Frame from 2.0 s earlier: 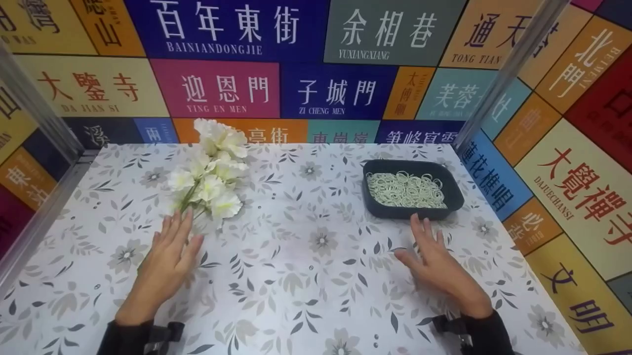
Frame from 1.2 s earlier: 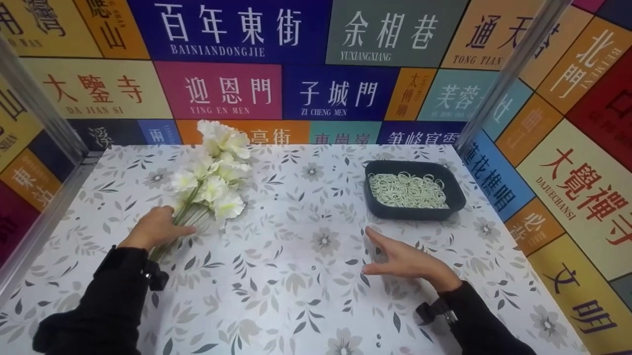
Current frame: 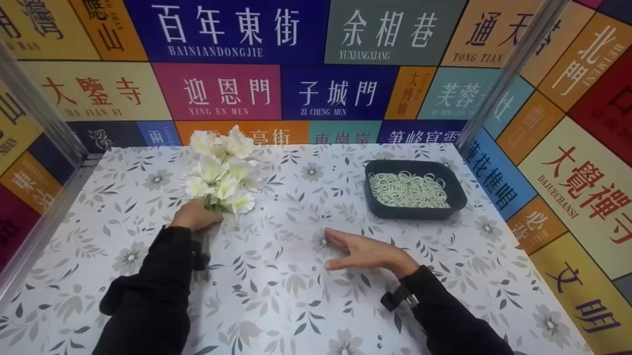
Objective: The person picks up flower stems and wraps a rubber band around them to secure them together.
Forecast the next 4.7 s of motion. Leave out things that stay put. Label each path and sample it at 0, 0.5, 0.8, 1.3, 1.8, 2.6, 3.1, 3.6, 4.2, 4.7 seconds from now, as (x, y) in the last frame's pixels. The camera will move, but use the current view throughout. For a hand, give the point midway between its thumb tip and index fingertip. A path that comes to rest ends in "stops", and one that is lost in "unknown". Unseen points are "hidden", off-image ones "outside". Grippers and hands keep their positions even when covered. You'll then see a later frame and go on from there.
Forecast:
bunch of white flowers: (217, 187) (224, 182) (227, 178) (217, 175) (218, 182) (225, 184) (223, 191) (223, 199) stops
left hand: (224, 210) (247, 202) (255, 188) (260, 173) (259, 176) (274, 185) (268, 191) stops

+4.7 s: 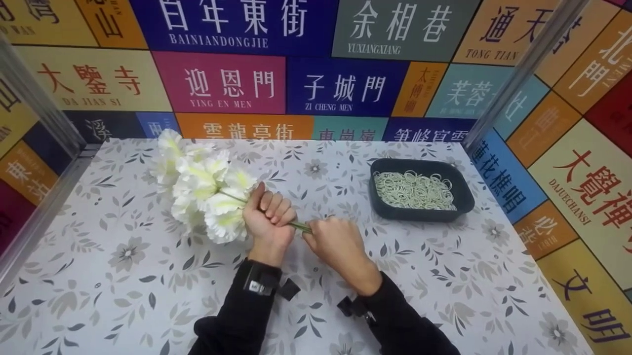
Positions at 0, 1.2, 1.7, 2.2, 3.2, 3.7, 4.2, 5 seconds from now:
bunch of white flowers: (221, 194) (207, 196) stops
pale rubber band: hidden hidden hidden hidden hidden (381, 190) (384, 178) (345, 206)
left hand: (270, 192) (257, 193) stops
right hand: (319, 230) (338, 220) (381, 187) (404, 188) (388, 192) (386, 186) (389, 175) (354, 202)

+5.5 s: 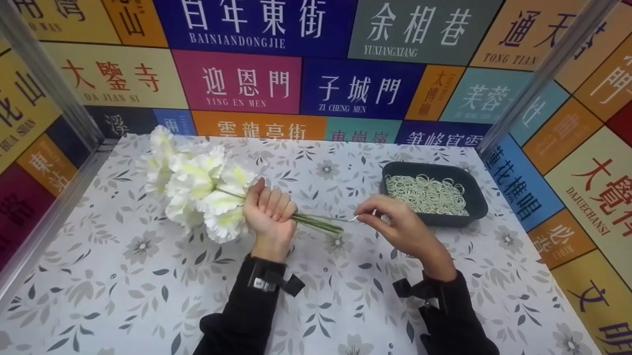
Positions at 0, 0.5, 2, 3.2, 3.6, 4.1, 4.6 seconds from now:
bunch of white flowers: (219, 192) (219, 192) (225, 190) (242, 185) (240, 185) (245, 179) (245, 179)
pale rubber band: (354, 218) (348, 223) (338, 229) (327, 228) (336, 223) (330, 237) (334, 240)
left hand: (269, 189) (269, 189) (275, 189) (293, 194) stops
right hand: (364, 214) (358, 218) (345, 223) (336, 217) (348, 211) (339, 233) (342, 232)

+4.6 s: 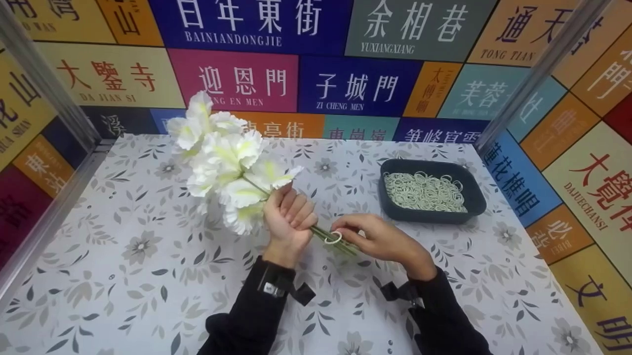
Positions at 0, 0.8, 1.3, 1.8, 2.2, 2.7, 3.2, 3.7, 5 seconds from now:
bunch of white flowers: (243, 177) (241, 179) (243, 179) (250, 177) (240, 181) (204, 195) (201, 195) (208, 190) (253, 167)
pale rubber band: (333, 238) (331, 235) (331, 231) (337, 222) (327, 232) (299, 230) (301, 231) (309, 226) (332, 228)
left hand: (292, 192) (291, 191) (290, 190) (296, 191) (288, 190) (256, 189) (253, 189) (261, 189) (294, 192)
right hand: (341, 230) (344, 231) (344, 224) (347, 203) (327, 220) (299, 250) (308, 247) (325, 237) (352, 202)

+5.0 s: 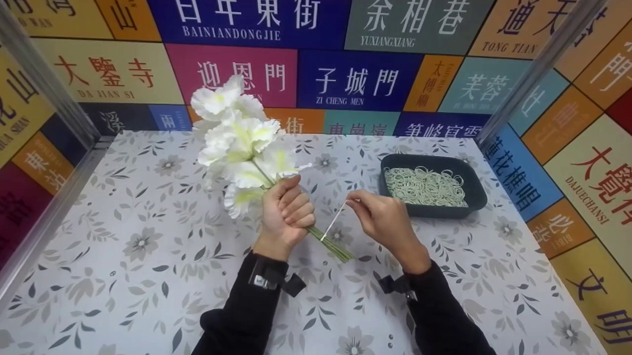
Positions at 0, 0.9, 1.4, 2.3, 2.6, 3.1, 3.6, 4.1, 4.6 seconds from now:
bunch of white flowers: (253, 163) (215, 187) (204, 188) (203, 183) stops
pale rubber band: (332, 224) (304, 222) (299, 225) (315, 219) (319, 219) (322, 218) stops
left hand: (294, 188) (262, 187) (256, 186) (264, 187) stops
right hand: (352, 197) (303, 238) (303, 242) (327, 222) (334, 218) (341, 214) (352, 213) (355, 215) (356, 216)

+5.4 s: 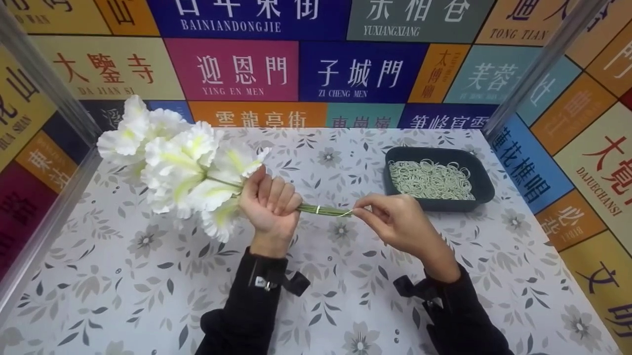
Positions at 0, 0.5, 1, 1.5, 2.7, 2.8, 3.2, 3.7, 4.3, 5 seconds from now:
bunch of white flowers: (207, 177) (215, 175) (229, 172) (240, 173) (229, 175) (230, 174) (230, 173) (232, 169) (251, 154) (298, 144)
pale rubber band: (331, 213) (331, 217) (333, 223) (337, 225) (332, 223) (330, 222) (328, 222) (326, 224) (327, 236) (330, 251)
left hand: (268, 181) (274, 180) (287, 183) (298, 187) (286, 183) (286, 183) (286, 183) (287, 182) (300, 182) (333, 189)
right hand: (360, 209) (356, 212) (347, 217) (343, 213) (340, 205) (336, 210) (334, 225) (335, 229) (333, 236) (338, 255)

